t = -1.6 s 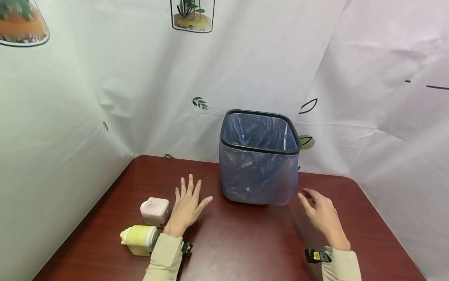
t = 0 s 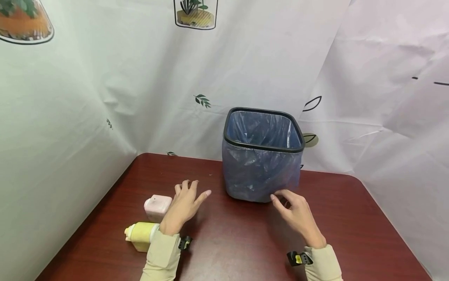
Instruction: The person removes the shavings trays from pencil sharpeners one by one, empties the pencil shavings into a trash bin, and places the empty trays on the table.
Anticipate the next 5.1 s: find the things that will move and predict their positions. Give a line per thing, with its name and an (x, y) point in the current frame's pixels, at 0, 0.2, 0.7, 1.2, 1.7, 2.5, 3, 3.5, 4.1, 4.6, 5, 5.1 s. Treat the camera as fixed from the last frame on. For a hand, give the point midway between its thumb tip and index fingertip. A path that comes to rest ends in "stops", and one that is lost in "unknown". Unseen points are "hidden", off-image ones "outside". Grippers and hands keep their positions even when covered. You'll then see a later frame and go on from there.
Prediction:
pink pencil sharpener: (157, 207) (157, 207) (157, 207) (157, 207) (157, 207) (165, 207) (167, 206) (173, 208) (190, 211) (199, 213) (205, 215) (207, 216)
clear plastic shavings tray: hidden hidden hidden hidden hidden hidden hidden (182, 216) (197, 220) (208, 223) (215, 225) (216, 226)
left hand: (199, 188) (196, 188) (190, 186) (172, 184) (164, 197) (159, 205) (162, 205) (170, 205) (188, 207) (197, 206) (204, 210) (206, 211)
right hand: (271, 200) (265, 202) (255, 207) (246, 211) (240, 212) (230, 218) (222, 225) (218, 225) (216, 226) stops

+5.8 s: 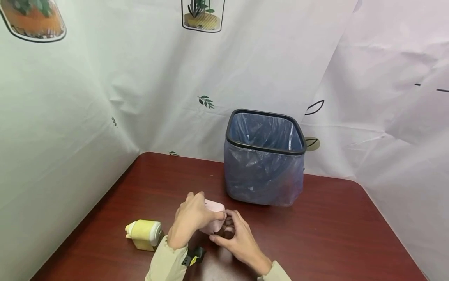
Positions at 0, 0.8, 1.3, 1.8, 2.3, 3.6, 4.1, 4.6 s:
pink pencil sharpener: (213, 215) (213, 216) (212, 216) (213, 216) (211, 217) (205, 217) (205, 217) (189, 213)
left hand: (210, 212) (210, 210) (209, 209) (210, 210) (209, 210) (204, 210) (203, 210) (186, 205)

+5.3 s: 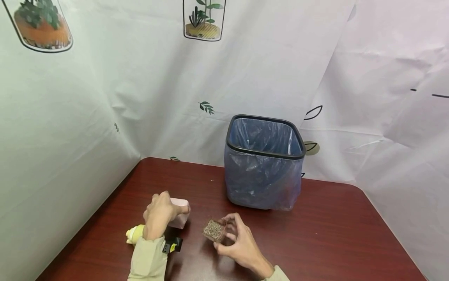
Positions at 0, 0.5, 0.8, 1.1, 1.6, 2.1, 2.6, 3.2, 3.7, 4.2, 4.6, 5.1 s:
pink pencil sharpener: (178, 212) (167, 211) (166, 213) (165, 215) (166, 216) (152, 217) stops
clear plastic shavings tray: (215, 231) (214, 231) (214, 231) (215, 231) (216, 230) (217, 229) (220, 226) (230, 221) (241, 220) (250, 219) (260, 221) (266, 221)
left hand: (173, 209) (161, 209) (159, 210) (160, 212) (159, 210) (160, 200) (194, 169) (226, 153) (232, 149) stops
right hand: (214, 236) (214, 236) (215, 236) (215, 236) (214, 235) (217, 232) (221, 228) (231, 224) (243, 224) (253, 223) (263, 226) (270, 226)

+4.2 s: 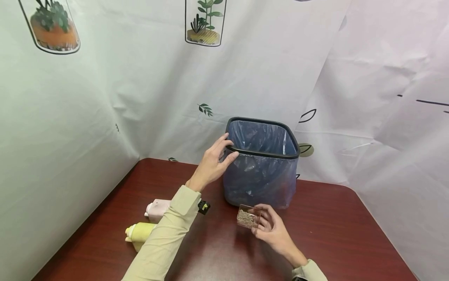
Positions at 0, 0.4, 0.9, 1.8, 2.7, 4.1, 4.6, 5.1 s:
clear plastic shavings tray: (248, 217) (257, 219) (264, 219) (268, 214) (269, 205) (271, 197) (274, 188) (278, 179)
right hand: (251, 221) (260, 224) (267, 224) (272, 218) (272, 209) (275, 200) (279, 192) (283, 182)

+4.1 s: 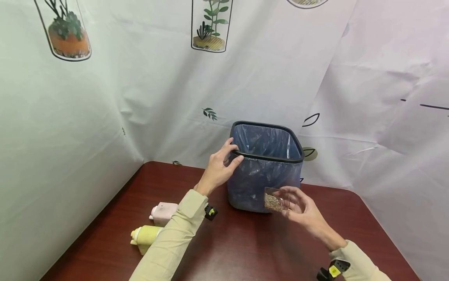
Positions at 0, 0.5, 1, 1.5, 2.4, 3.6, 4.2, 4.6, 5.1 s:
clear plastic shavings tray: (276, 201) (279, 192) (282, 183) (287, 171) (288, 149) (284, 137) stops
right hand: (280, 204) (284, 195) (288, 186) (294, 173) (293, 150) (286, 138) (287, 137) (285, 136) (283, 138)

